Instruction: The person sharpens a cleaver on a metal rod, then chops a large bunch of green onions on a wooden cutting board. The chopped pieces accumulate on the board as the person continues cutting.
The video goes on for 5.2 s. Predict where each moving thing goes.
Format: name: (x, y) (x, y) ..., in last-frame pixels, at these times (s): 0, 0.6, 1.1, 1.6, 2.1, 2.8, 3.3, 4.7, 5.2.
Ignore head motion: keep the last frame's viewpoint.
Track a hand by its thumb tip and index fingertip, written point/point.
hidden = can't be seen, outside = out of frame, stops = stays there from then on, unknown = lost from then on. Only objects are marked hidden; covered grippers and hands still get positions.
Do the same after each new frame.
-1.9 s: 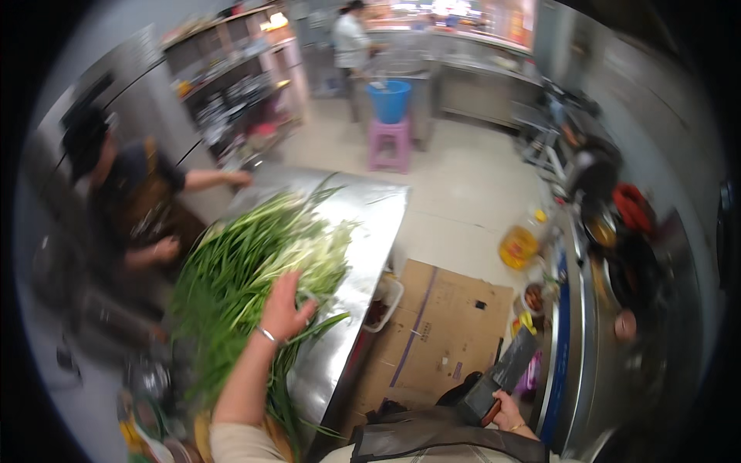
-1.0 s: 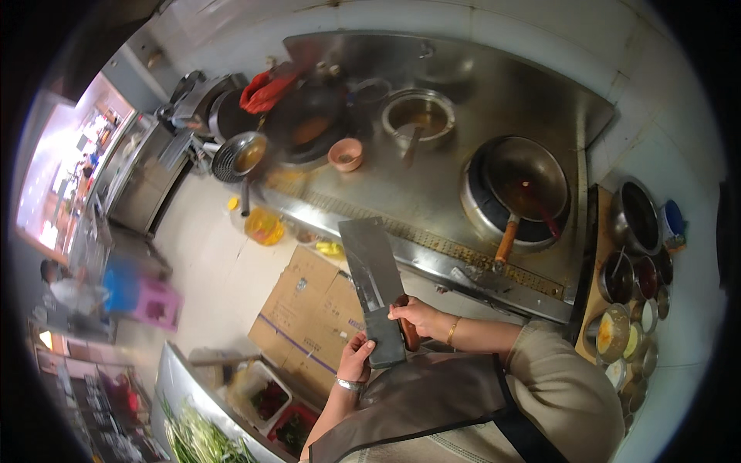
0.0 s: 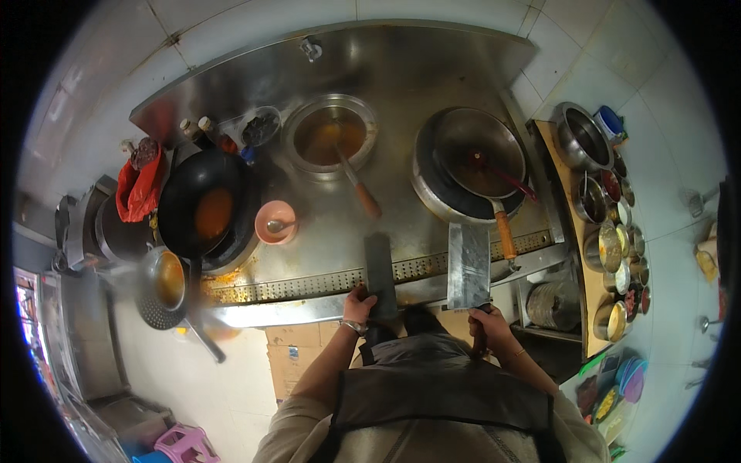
steel cleaver with wooden handle: (469, 269) (461, 251) (406, 251) (388, 243) (390, 225) (403, 279) (402, 281) (404, 270) (411, 269)
long gray sharpening stone: (380, 275) (375, 273) (368, 279) (376, 281) (376, 277) (376, 280) (374, 281) (377, 283) (388, 289)
metal ladle with wooden handle: (352, 176) (322, 170) (294, 176) stops
left hand: (374, 297)/(367, 287) (327, 232)/(321, 227) (367, 309)/(357, 313) (381, 308)/(368, 299) (380, 313)/(370, 300) (379, 313)/(369, 301) (379, 312)/(370, 300) (343, 330)/(332, 309) (386, 304)/(373, 298)
right hand: (472, 309)/(473, 316) (475, 290)/(479, 295) (427, 274)/(433, 276) (407, 259)/(414, 258) (407, 245)/(415, 244) (436, 295)/(435, 290) (433, 292)/(432, 284) (437, 286)/(437, 282) (445, 283)/(445, 267)

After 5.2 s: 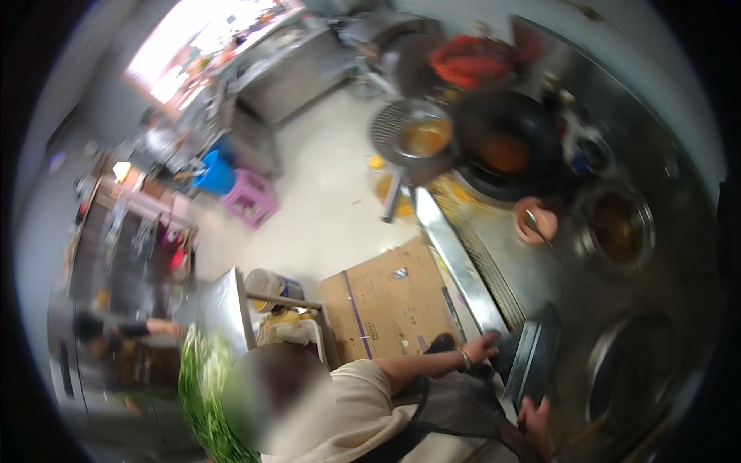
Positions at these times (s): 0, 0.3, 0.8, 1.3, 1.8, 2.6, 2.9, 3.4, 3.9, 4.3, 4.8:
steel cleaver with wooden handle: (531, 362) (580, 314) (575, 317) (573, 324) (558, 335) (577, 314) (526, 355) (534, 349) (535, 313) (542, 328) (519, 348)
long gray sharpening stone: (511, 351) (528, 335) (529, 332) (527, 335) (523, 342) (525, 335) (516, 339) (517, 338) (522, 340) (516, 344) (539, 326)
left hand: (495, 354)/(496, 339) (499, 348)/(502, 336) (498, 348)/(501, 336) (497, 348)/(501, 336) (497, 348)/(500, 335) (488, 348)/(493, 336) (486, 348)/(492, 337) (491, 349)/(497, 336) (493, 348)/(497, 337) (489, 349)/(494, 337) (451, 349)/(456, 344)
right hand: (526, 399)/(539, 392) (571, 346)/(572, 348) (570, 344)/(573, 346) (566, 356)/(570, 357) (550, 368)/(557, 367) (566, 341)/(569, 343) (521, 388)/(526, 383) (529, 381)/(533, 378) (530, 371)/(546, 347) (528, 386)/(545, 360) (516, 400)/(532, 372)

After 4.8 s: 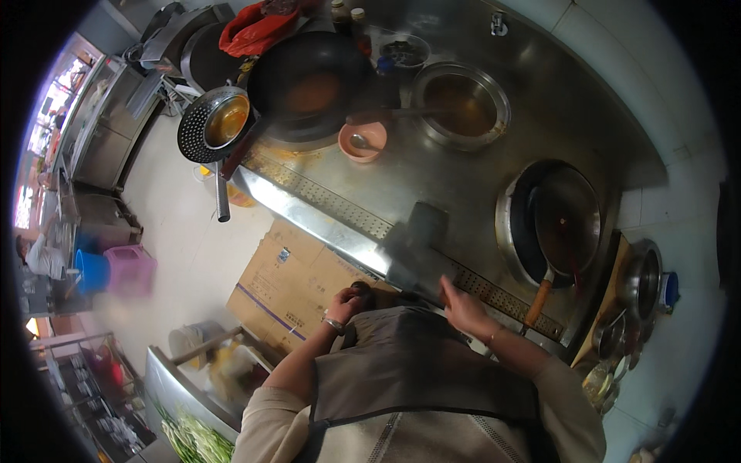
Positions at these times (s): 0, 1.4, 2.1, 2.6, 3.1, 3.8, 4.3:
steel cleaver with wooden handle: (417, 262) (396, 237) (404, 245) (416, 261) (424, 292) (419, 271) (416, 289)
left hand: (357, 297)/(359, 290) (366, 271)/(372, 244) (372, 256)/(374, 238) (376, 260)/(386, 241) (389, 272)/(407, 258) (386, 257)/(400, 243) (379, 273)/(393, 259)
right hand: (448, 307)/(445, 276) (433, 288)/(434, 256) (442, 277)/(437, 248) (448, 288)/(447, 260) (448, 315)/(455, 287) (442, 307)/(450, 282) (443, 317)/(448, 287)

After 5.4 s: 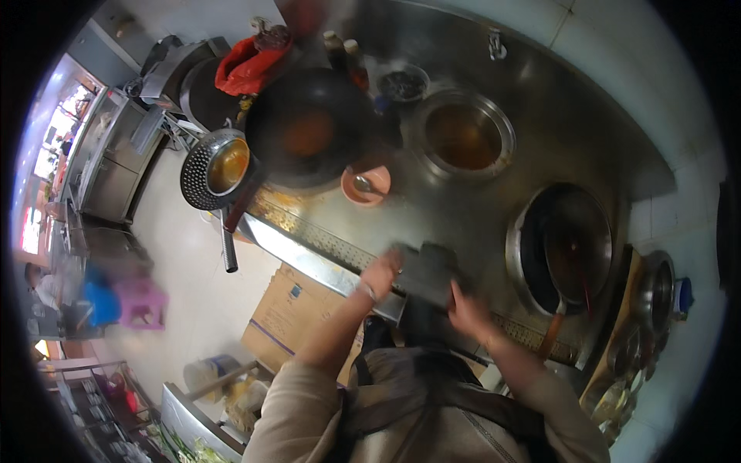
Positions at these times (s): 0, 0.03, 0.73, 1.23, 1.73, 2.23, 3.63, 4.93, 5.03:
steel cleaver with wooden handle: (423, 275) (425, 291) (421, 277) (419, 270) (432, 243) (446, 297) (448, 279) (455, 299) (450, 302)
long gray sharpening stone: (427, 306) (427, 306) (427, 306) (427, 306) (427, 306) (417, 299) (408, 310) (408, 301) (405, 298)
left hand: (390, 280)/(399, 262) (392, 291)/(402, 274) (394, 274)/(404, 256) (391, 270)/(400, 250) (385, 269)/(384, 245) (405, 320)/(402, 320) (392, 318)/(392, 315) (372, 323)/(384, 323) (363, 319)/(379, 320)
right hand: (453, 312)/(458, 283) (456, 323)/(460, 294) (449, 325)/(459, 295) (447, 320)/(455, 291) (454, 297)/(460, 274) (461, 324)/(466, 326) (463, 316)/(468, 314) (461, 330)/(464, 334) (456, 333)/(459, 335)

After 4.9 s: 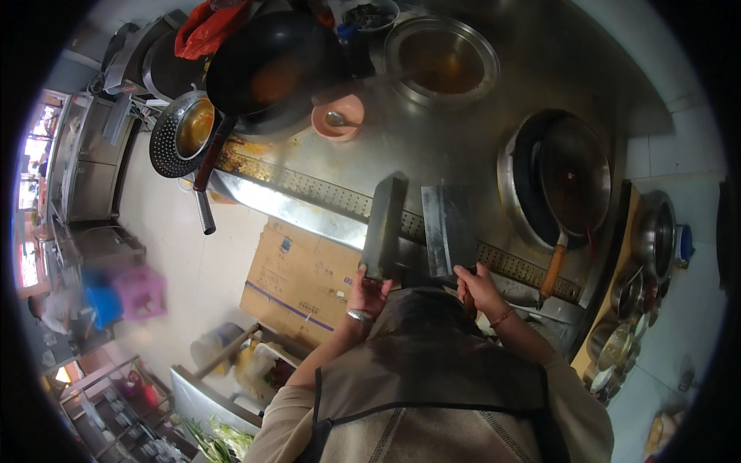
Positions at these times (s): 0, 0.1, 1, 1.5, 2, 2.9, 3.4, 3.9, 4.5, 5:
steel cleaver with wooden handle: (447, 231) (442, 236) (422, 185) (432, 180) (429, 177) (431, 225) (420, 174) (419, 194) (422, 222) (406, 239)
long gray sharpening stone: (383, 228) (379, 226) (390, 232) (396, 223) (392, 223) (382, 253) (390, 230) (387, 234) (380, 238) (403, 209)
left hand: (361, 265)/(374, 264) (351, 262)/(369, 262) (388, 269)/(373, 241) (388, 268)/(373, 240) (388, 267)/(374, 240) (395, 260)/(382, 233) (396, 259)/(383, 231) (398, 258)/(384, 230) (398, 258)/(384, 229) (389, 261)/(375, 235)
right hand: (457, 266)/(460, 269) (452, 268)/(455, 271) (438, 225)/(445, 231) (448, 222)/(453, 229) (449, 215)/(455, 216) (449, 249)/(456, 244) (438, 230)/(442, 198) (434, 257)/(439, 224) (438, 279)/(443, 243) (433, 292)/(439, 258)

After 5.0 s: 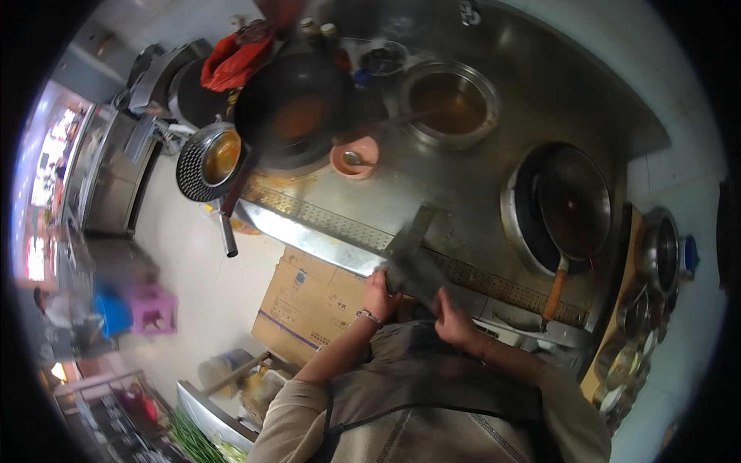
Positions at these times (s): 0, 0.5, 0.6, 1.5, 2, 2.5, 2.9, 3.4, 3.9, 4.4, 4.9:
steel cleaver with wooden handle: (416, 270) (420, 245) (423, 238) (401, 240) (402, 219) (392, 267) (396, 257) (408, 270) (448, 247) (444, 212) (460, 176)
long gray sharpening stone: (411, 238) (405, 247) (401, 254) (409, 236) (404, 247) (410, 234) (410, 229) (408, 232) (402, 248) (405, 244) (409, 243)
right hand: (441, 320)/(447, 287) (437, 312)/(444, 278) (436, 308)/(445, 272) (423, 295)/(430, 262) (414, 287)/(422, 257) (422, 294)/(426, 261) (423, 303)/(427, 269) (436, 321)/(440, 287) (458, 299)/(458, 291) (454, 253)/(459, 251) (452, 221)/(459, 212)

